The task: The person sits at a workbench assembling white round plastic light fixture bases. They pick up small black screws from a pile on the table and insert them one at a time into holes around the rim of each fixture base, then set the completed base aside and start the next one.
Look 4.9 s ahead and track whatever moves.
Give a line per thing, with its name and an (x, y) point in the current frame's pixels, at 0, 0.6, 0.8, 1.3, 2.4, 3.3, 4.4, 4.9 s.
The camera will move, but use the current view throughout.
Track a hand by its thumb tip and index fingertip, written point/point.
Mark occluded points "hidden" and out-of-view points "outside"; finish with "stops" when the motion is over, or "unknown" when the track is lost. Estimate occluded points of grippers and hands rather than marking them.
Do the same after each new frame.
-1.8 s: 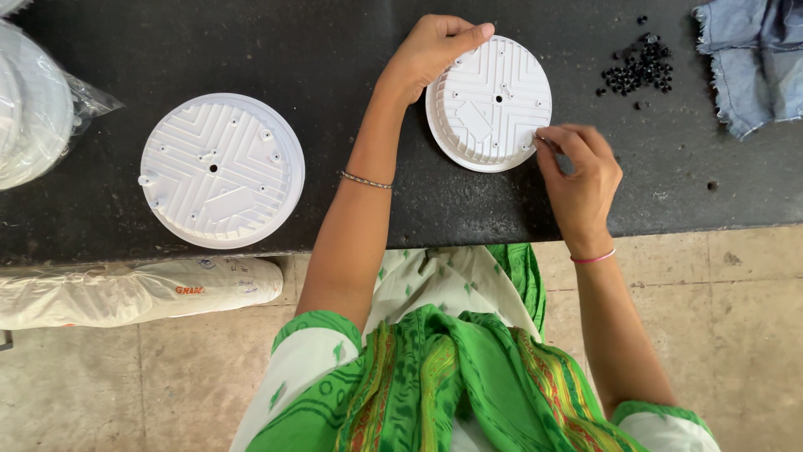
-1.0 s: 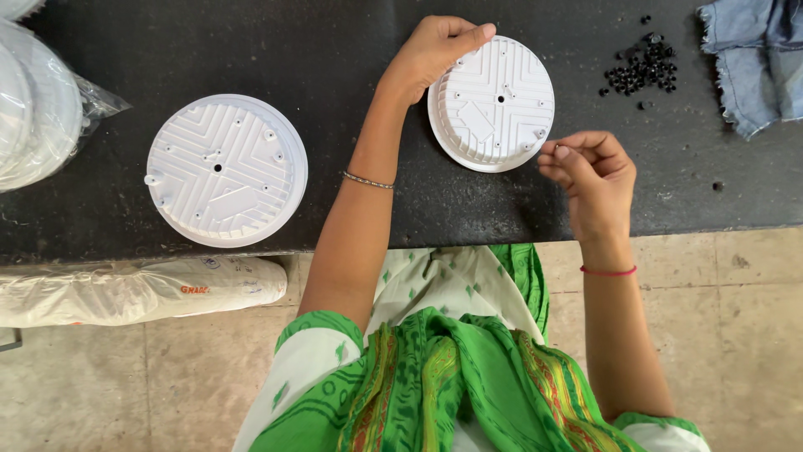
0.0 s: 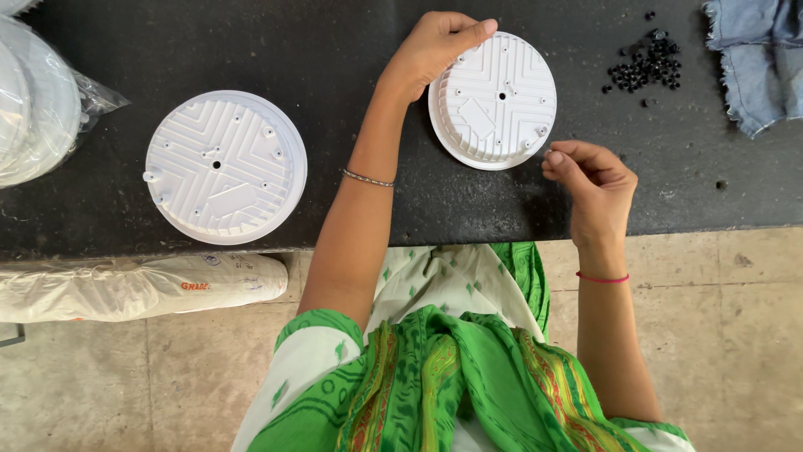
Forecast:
white round plastic fixture base: (493, 100) (493, 101) (491, 100) (490, 101) (464, 91) (475, 84) (465, 79) (467, 79)
small silver screw: (548, 151) (543, 146) (532, 145) (525, 145) hidden (439, 23) (411, 14) (415, 21)
left hand: (498, 27)/(491, 35) (496, 27)/(489, 35) (496, 27)/(489, 34) (495, 26)/(490, 34) (461, 16)/(464, 22) outside/(473, 3) outside outside
right hand: (558, 155)/(559, 144) (551, 149)/(551, 140) (543, 146)/(544, 138) (535, 142)/(534, 139) (515, 131)/(517, 125) (447, 27)/(446, 9) (421, 17)/(416, 5) (423, 18)/(422, 12)

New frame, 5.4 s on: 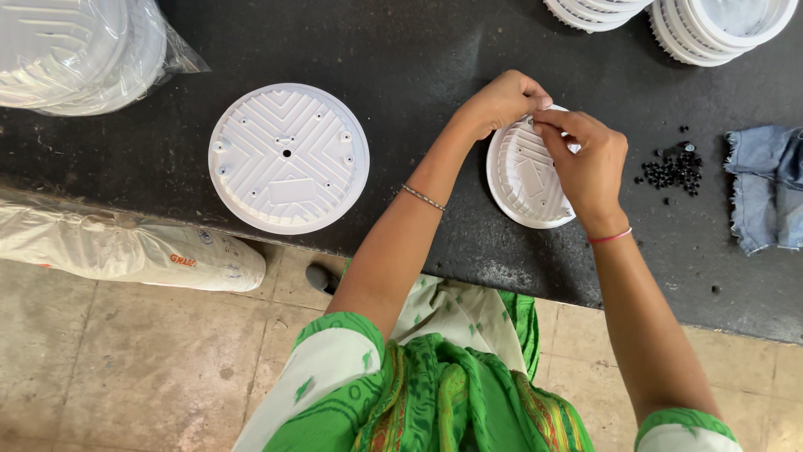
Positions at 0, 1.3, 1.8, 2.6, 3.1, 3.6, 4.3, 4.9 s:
white round plastic fixture base: (541, 167) (541, 168) (542, 167) (543, 168) (545, 173) (547, 174) (561, 181) (567, 185)
small silver screw: (533, 121) (543, 115) (552, 107) (546, 110) (545, 117) (555, 115) (625, 234) (625, 234)
left hand: (557, 101)/(557, 104) (560, 100)/(558, 104) (559, 101)/(559, 107) (558, 102)/(558, 106) (560, 110)/(560, 113) (564, 107)/(565, 112) (583, 139)/(576, 117) (600, 135)/(595, 112)
right hand: (541, 124)/(539, 111) (550, 117)/(555, 110) (556, 113)/(563, 107) (550, 115)/(557, 106) (551, 121)/(557, 113) (567, 117)/(573, 111) (683, 234)/(686, 228) (693, 211)/(699, 204)

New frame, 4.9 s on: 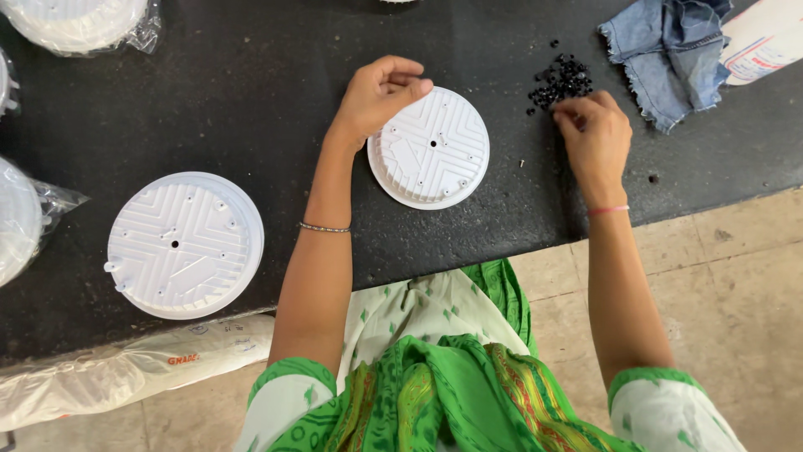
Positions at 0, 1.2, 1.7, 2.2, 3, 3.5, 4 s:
white round plastic fixture base: (429, 147) (425, 148) (421, 149) (418, 148) (415, 151) (418, 144) (418, 125)
small black plug: hidden (545, 130) (421, 143) (412, 144) (420, 144) (421, 136) (423, 128)
left hand: (427, 90)/(420, 71) (421, 91)/(419, 69) (420, 86)/(417, 60) (414, 87)/(409, 60) (413, 90)/(410, 63) (415, 81)/(407, 38) (403, 75)/(371, 1)
right hand: (559, 115)/(560, 107) (550, 136)/(556, 127) (434, 145)/(427, 131) (420, 148)/(411, 135) (426, 146)/(399, 71) (424, 140)/(400, 64) (483, 122)/(476, 105)

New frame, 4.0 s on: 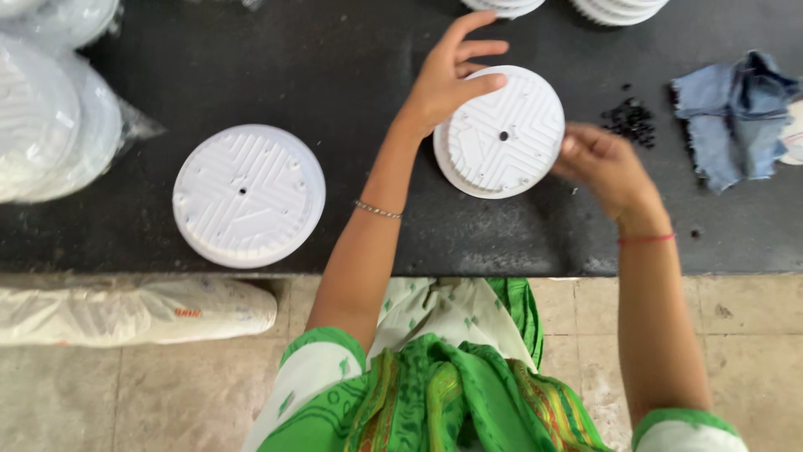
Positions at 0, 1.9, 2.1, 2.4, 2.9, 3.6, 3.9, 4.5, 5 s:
white round plastic fixture base: (499, 132) outside outside outside hidden hidden hidden hidden hidden
white round plastic fixture base: (248, 196) (248, 196) (248, 196) (248, 196) (248, 196) (299, 182) (391, 147) (506, 131) (496, 161)
left hand: (505, 83)/(493, 13) (485, 25)/outside (483, 25)/outside (487, 25)/outside (527, 30)/outside (258, 183)/(221, 176) (369, 145)/(326, 134) (513, 48)/(497, 43) (460, 104)/(456, 103)
right hand: (559, 143)/(553, 127) outside outside outside (592, 166)/(594, 161) (588, 197)/(583, 192) (574, 204)/(570, 197) (577, 194)/(578, 177) (568, 164)/(561, 154)

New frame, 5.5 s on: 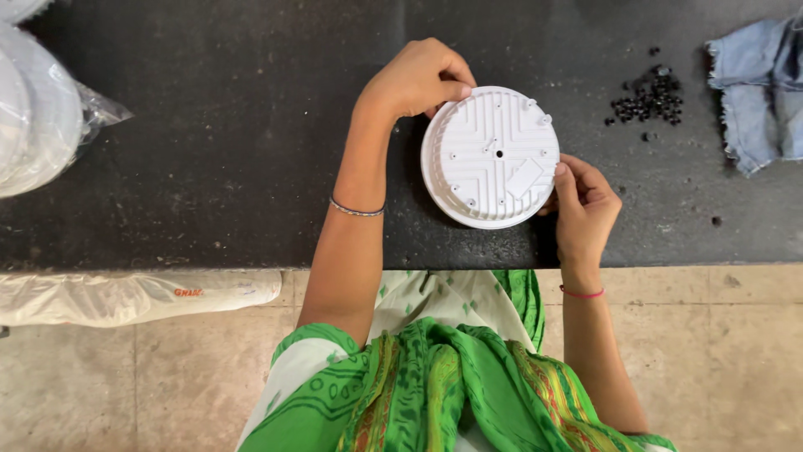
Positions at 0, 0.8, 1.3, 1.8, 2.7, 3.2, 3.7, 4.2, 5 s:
white round plastic fixture base: (491, 157) (478, 164) (485, 165) (504, 155) (511, 145) stops
small silver screw: (579, 168) (579, 168) (582, 172) (538, 186) (527, 183) (527, 180) (527, 179) (528, 157) (515, 160)
left hand: (465, 89)/(470, 87) (456, 99)/(462, 94) (457, 103)/(465, 98) (476, 93)/(482, 92) (477, 80)/(482, 78) (477, 77)/(481, 75) stops
right hand: (560, 165)/(554, 158) (620, 167)/(625, 158) (583, 189)/(589, 182) (515, 211)/(517, 199) (467, 212)/(463, 203) (466, 208)/(461, 196) (467, 210)/(459, 199) (467, 187)/(461, 173) (452, 184)/(445, 174)

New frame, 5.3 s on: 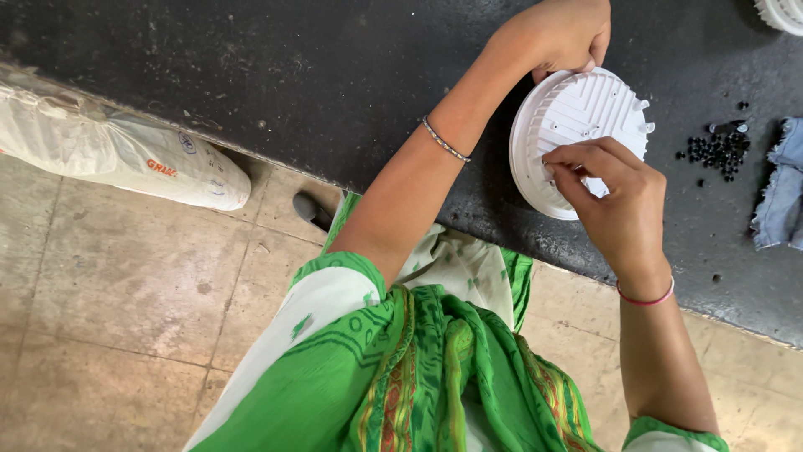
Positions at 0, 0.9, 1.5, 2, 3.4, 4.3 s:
white round plastic fixture base: (578, 143) (560, 148) (561, 149) (559, 150) stops
small silver screw: (545, 163) (552, 160) (634, 113) (631, 113) (642, 134) (633, 140)
left hand: (584, 65)/(592, 67) (567, 72)/(578, 74) (577, 72)/(580, 74) (573, 74)/(578, 75) stops
right hand: (553, 168)/(552, 155) (559, 174)/(565, 162) (640, 121)/(646, 105) (638, 119)/(643, 106) (649, 142)/(656, 129) (641, 147)/(644, 135)

